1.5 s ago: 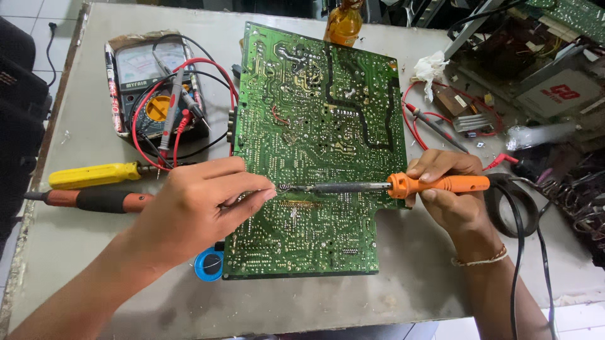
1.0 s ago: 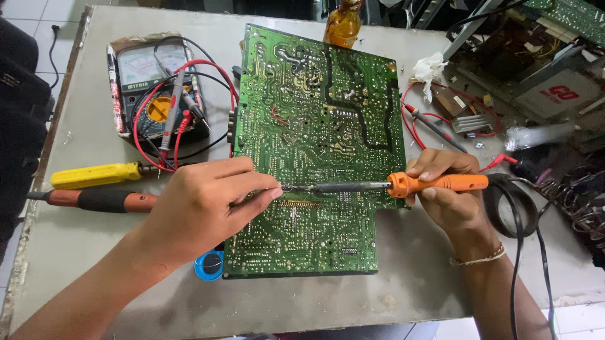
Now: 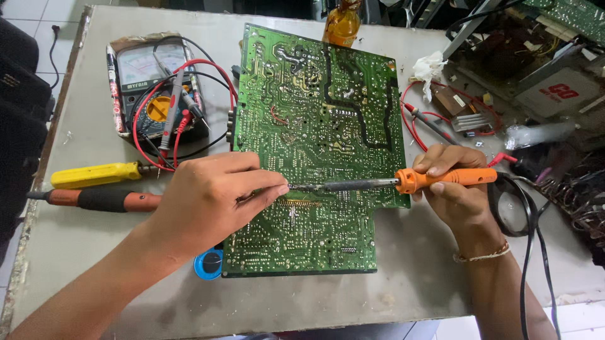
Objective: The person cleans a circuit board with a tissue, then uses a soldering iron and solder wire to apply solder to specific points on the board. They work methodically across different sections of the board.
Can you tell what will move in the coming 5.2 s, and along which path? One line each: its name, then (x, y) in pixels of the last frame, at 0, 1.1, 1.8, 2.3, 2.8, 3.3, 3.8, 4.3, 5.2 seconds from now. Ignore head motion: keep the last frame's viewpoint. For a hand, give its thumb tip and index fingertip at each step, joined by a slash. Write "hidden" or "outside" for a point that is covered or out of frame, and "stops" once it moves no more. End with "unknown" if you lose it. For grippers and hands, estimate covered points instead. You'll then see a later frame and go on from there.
orange-handled soldering iron: (402, 181) (404, 179) (401, 180) (404, 179) (406, 178) (411, 177) stops
thin solder wire: (290, 187) (266, 183) (280, 185) (281, 180) (288, 182) (291, 180) (298, 182) (299, 183) (307, 184)
left hand: (282, 186)/(277, 188) (253, 180)/(253, 179) (269, 182)/(269, 182) (273, 177)/(271, 179) (279, 177)/(275, 180) (281, 174)/(277, 179) (288, 176)/(285, 181) (289, 176)/(285, 183) (294, 174)/(290, 188)
right hand: (434, 186)/(434, 176) (438, 184)/(436, 175) (433, 186)/(433, 175) (439, 183)/(435, 174) (441, 183)/(437, 173) (448, 182)/(443, 173) (446, 184)/(444, 173) (446, 183)/(447, 172) (450, 182)/(450, 172)

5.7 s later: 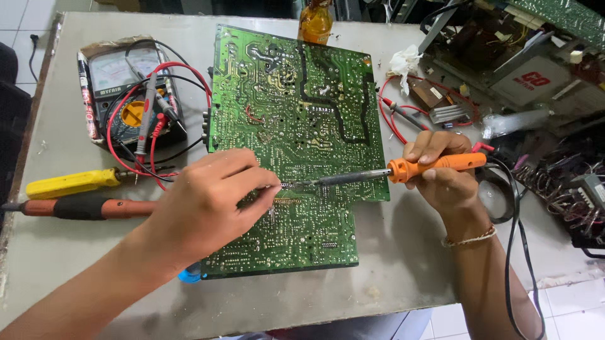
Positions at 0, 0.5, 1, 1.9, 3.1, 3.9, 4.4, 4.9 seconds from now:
orange-handled soldering iron: (393, 172) (396, 172) (400, 171) (397, 173) (388, 170) (381, 170) (383, 170) (389, 169)
thin solder wire: (285, 185) (288, 185) (291, 184) (286, 183) (249, 179) stops
left hand: (274, 180)/(268, 187) (279, 178)/(274, 188) (281, 175)/(274, 186) (277, 175)/(272, 181) (242, 177)/(236, 180) stops
right hand: (426, 174)/(426, 165) (430, 174)/(429, 164) (433, 173)/(432, 164) (431, 175)/(429, 166) (421, 169)/(420, 161) (413, 171)/(413, 163) (415, 170)/(414, 163) (422, 170)/(421, 161)

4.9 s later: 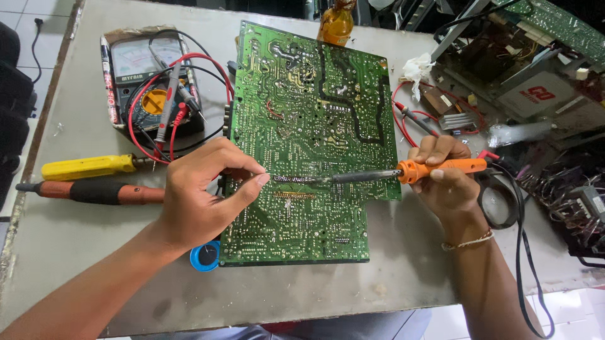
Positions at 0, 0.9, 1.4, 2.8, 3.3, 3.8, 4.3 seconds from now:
orange-handled soldering iron: (402, 173) (400, 177) (398, 177) (390, 174) (389, 175) (387, 176) (383, 175)
right hand: (435, 175)/(433, 167) (434, 180)/(433, 174) (431, 181)/(431, 175) (421, 176)/(422, 169) (420, 175)/(420, 170) (417, 176)/(419, 172) (414, 177)/(414, 170)

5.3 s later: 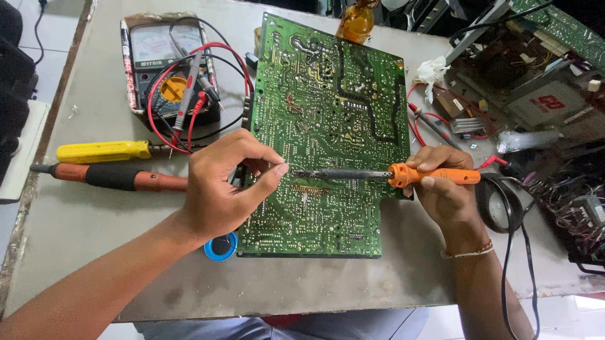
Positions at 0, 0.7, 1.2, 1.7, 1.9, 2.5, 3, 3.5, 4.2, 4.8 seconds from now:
orange-handled soldering iron: (393, 175) (394, 182) (394, 185) (408, 184) (410, 184) (423, 182) (419, 179) stops
right hand: (425, 181)/(424, 172) (426, 190)/(425, 180) (426, 195)/(427, 183) (438, 191)/(439, 182) (443, 192)/(445, 182) (455, 189)/(456, 181) (455, 186)/(455, 177) (451, 182)/(451, 175) (448, 182)/(447, 175) (447, 179)/(447, 172)

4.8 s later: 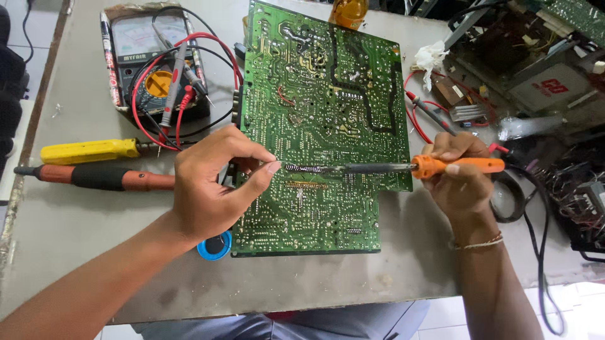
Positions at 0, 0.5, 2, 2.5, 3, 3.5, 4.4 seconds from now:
orange-handled soldering iron: (417, 167) (423, 167) (401, 165) stops
thin solder wire: (282, 161) (282, 163) (287, 167) (297, 168) (293, 165) (292, 155) (289, 134)
left hand: (274, 160)/(269, 163) (274, 161)/(268, 165) (279, 164)/(274, 166) (287, 167)/(283, 168) (282, 159)/(281, 165) (272, 195)/(266, 170) (262, 135)/(283, 133)
right hand: (445, 170)/(445, 164) (453, 169)/(452, 163) (431, 166)/(430, 159) stops

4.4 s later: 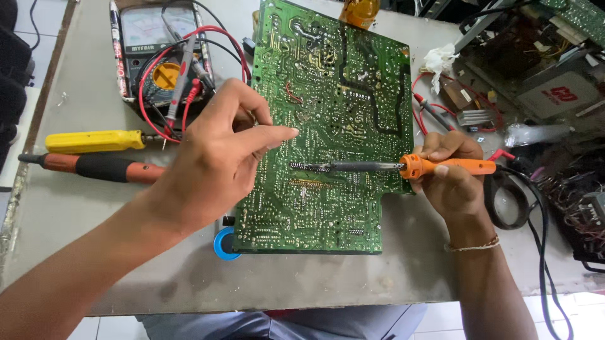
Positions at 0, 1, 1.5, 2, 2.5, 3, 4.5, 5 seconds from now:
orange-handled soldering iron: (405, 166) (406, 165) (406, 165) (406, 166) (405, 167) (403, 167) (425, 168) (414, 173)
thin solder wire: (299, 130) (297, 157) (303, 163) (303, 163) (303, 166) (301, 169) (285, 156) (285, 180)
left hand: (271, 130)/(292, 129) (289, 152)/(270, 149) (293, 150)/(279, 157) (294, 156)/(278, 162) (292, 161)/(279, 163) (293, 167)/(285, 167) (265, 144)/(278, 153) (269, 177)/(267, 186)
right hand: (438, 167)/(436, 162) (440, 168)/(440, 162) (441, 170)/(439, 163) (440, 170)/(439, 164) (439, 171)/(438, 164) (436, 172)/(436, 163) (461, 172)/(458, 163) (448, 174)/(447, 166)

